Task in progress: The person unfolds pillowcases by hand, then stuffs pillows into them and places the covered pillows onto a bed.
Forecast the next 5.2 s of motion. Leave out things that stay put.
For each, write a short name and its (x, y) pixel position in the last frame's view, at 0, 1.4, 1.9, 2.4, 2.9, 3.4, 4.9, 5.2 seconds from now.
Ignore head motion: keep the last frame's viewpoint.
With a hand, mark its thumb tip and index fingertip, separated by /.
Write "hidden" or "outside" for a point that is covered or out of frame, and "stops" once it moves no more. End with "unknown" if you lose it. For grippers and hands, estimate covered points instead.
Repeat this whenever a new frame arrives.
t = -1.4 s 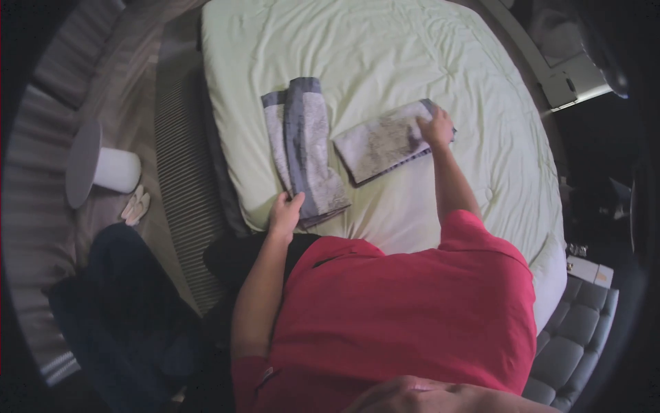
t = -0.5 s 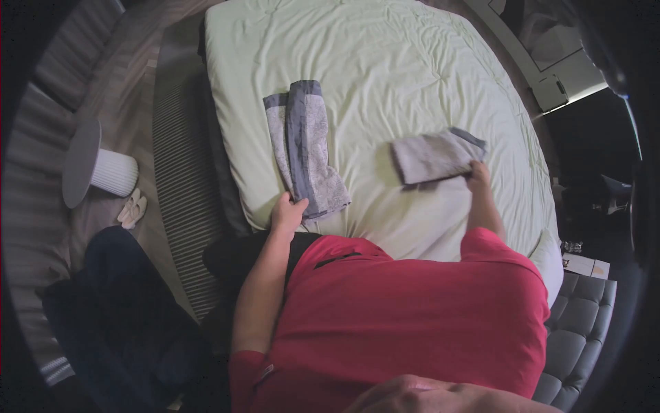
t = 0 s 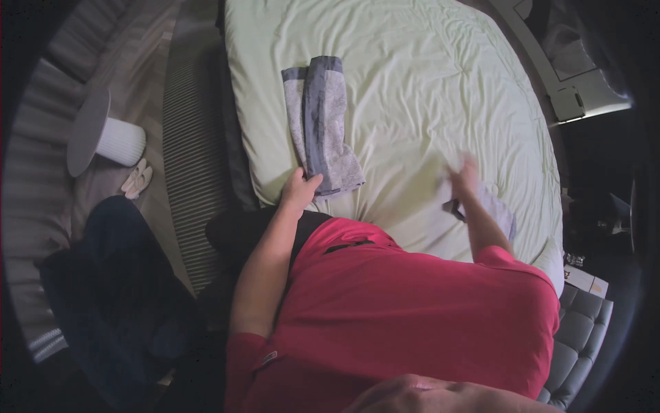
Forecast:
grey patterned pillowcase: (322, 129) (332, 114) (329, 121) (315, 142) (311, 144) (310, 142) (284, 166) (252, 79)
left hand: (317, 178)/(312, 179) (351, 184)/(338, 159) (312, 163)/(310, 161) (209, 201)/(209, 199) (211, 216)/(206, 209) (221, 199)/(214, 197) (200, 259)/(192, 233) (117, 181)/(120, 171)
right hand: (466, 182)/(476, 173) (377, 149)/(378, 153) (361, 142)/(366, 146) (405, 165)/(407, 169) (359, 85)/(358, 72) (346, 87)/(340, 82) (351, 71)/(358, 73) outside

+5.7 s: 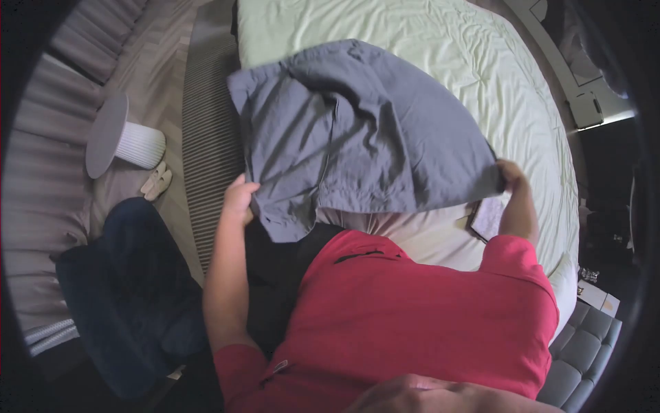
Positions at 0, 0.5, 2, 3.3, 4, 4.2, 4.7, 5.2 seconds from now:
grey patterned pillowcase: (356, 139) (384, 169) (380, 169) (394, 162) (403, 174) (400, 175) (313, 203) (313, 203)
left hand: (256, 183)/(255, 169) (293, 218)/(290, 209) (293, 216)/(291, 212) (299, 215)/(298, 210) (295, 219)/(290, 213) (296, 221)/(291, 215) (260, 322)/(260, 321) outside
right hand: (499, 155)/(496, 153) (481, 146)/(481, 155) (428, 148)/(434, 144) (488, 171)/(488, 180) (499, 209)/(499, 212) (495, 188)/(503, 187) (283, 264)/(266, 267) (267, 293)/(260, 280)

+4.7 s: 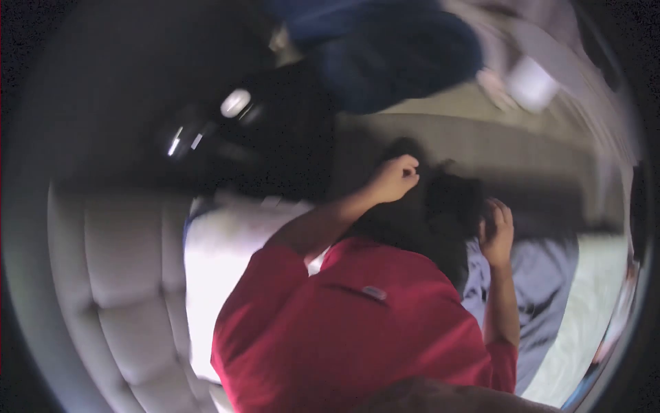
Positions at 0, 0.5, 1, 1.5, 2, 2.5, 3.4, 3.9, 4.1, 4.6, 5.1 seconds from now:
grey patterned pillowcase: (531, 289) (531, 289) (531, 289) (531, 289) (531, 289) (531, 289) (531, 289) (531, 289) (531, 289) (515, 358) (512, 360)
white pillow with blue corner band: (227, 253) (234, 299) (235, 293) (285, 235) (502, 196) (583, 307) (522, 265) (542, 244) (521, 250) (521, 256) (514, 266)
left hand: (409, 179)/(407, 178) (192, 255)/(174, 256) (178, 268)/(181, 283) (176, 177)/(175, 196) (419, 110)/(381, 115) (621, 283)/(633, 245) (517, 190)/(515, 178) (559, 134)/(542, 137) (564, 176)/(553, 165) (560, 196)/(555, 191) (554, 227)/(552, 218)
right hand: (483, 221)/(485, 203) (412, 184)/(423, 177) (413, 184)/(417, 183) (394, 207)/(393, 187) (432, 277)/(420, 244) (539, 284)/(550, 254) (514, 283)/(500, 281) (509, 269)/(519, 249) (490, 273)/(497, 252) (524, 299)/(524, 307) (526, 322)/(526, 317)

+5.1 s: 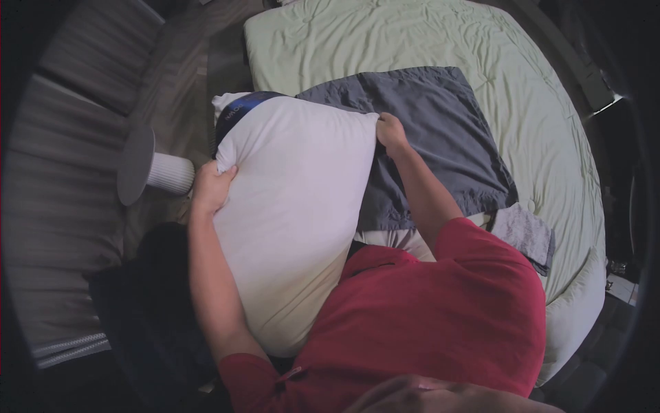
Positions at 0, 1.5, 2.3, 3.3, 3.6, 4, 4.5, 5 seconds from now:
grey patterned pillowcase: (428, 139) (443, 139) (442, 137) (363, 131) (334, 135) (283, 131) (178, 202) (147, 236)
white pillow with blue corner band: (289, 206) (313, 217) (295, 232) (302, 247) (303, 252) (286, 240) (243, 290) (218, 291)
left hand: (232, 167)/(228, 167) (302, 143)/(287, 114) (288, 157)/(296, 139) (297, 163)/(291, 147) (262, 178)/(260, 173) (204, 146)/(201, 137) (129, 229)/(119, 224) (133, 285)/(116, 286)
right hand: (379, 127)/(374, 128) (367, 112)/(366, 111) (335, 117)/(340, 118) (245, 183)/(252, 184) (257, 196)/(255, 192) (300, 175)/(299, 170) (229, 266)/(234, 263) (194, 227)/(193, 226)

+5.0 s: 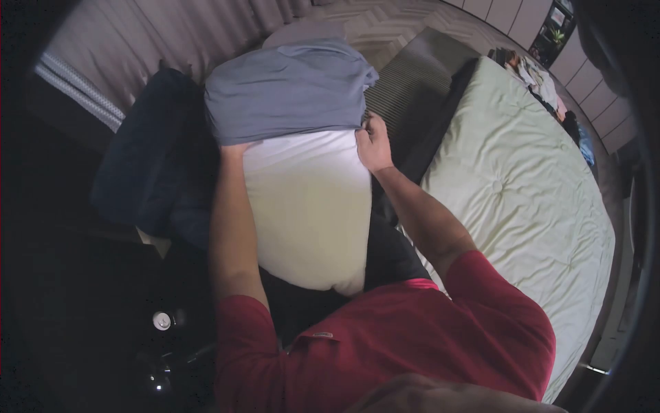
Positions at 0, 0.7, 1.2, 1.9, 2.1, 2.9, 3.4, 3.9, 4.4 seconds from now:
grey patterned pillowcase: (289, 93) (265, 67) (276, 129) (291, 141) (290, 134) (297, 96) (270, 117) (230, 114) (254, 113)
white pillow with blue corner band: (307, 196) (317, 187) (334, 226) (341, 226) (336, 220) (320, 246) (328, 254) (329, 245) (330, 256)
left hand: (242, 107)/(223, 90) (201, 103)/(196, 92) (222, 191)/(221, 190) (250, 189)/(251, 184) (251, 205)/(250, 202) (270, 137)/(270, 130) (158, 231)/(153, 219) (236, 175)/(220, 129) (226, 173)/(215, 164)
right hand: (360, 136)/(362, 134) (359, 80)/(361, 88) (354, 156)/(365, 161) (372, 146)/(379, 154) (346, 145)/(358, 152) (259, 145)/(263, 153) (242, 229)/(251, 224) (253, 193)/(228, 145) (217, 206)/(213, 203)

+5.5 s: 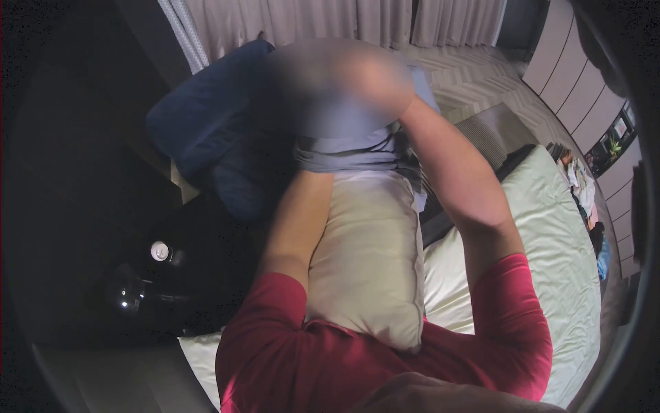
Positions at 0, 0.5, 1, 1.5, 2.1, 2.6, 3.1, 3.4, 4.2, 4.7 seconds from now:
grey patterned pillowcase: (351, 124) (365, 110) (346, 110) (342, 109) (345, 120) (356, 138) (393, 133) (408, 104) (414, 192) (372, 194)
white pillow with blue corner band: (366, 243) (371, 260) (371, 242) (363, 240) (364, 247) (364, 229) (389, 221) (398, 202) (487, 274) (434, 260)
left hand: (320, 101)/(317, 91) (363, 110)/(367, 103) (321, 112)/(312, 102) (306, 113)/(298, 119) (347, 110)/(310, 86) (346, 133)/(330, 122) (307, 175)/(303, 171) (321, 137)/(338, 150) (459, 282)/(453, 275) (399, 239)/(398, 240)
right hand: (340, 77)/(341, 83) (300, 195)/(301, 192) (395, 130)/(401, 139) (394, 174)/(399, 186) (403, 218)/(406, 235) (376, 196)/(383, 160) (422, 184)/(417, 152) (452, 181)/(453, 156) (483, 206)/(480, 205) (442, 188)/(441, 189)

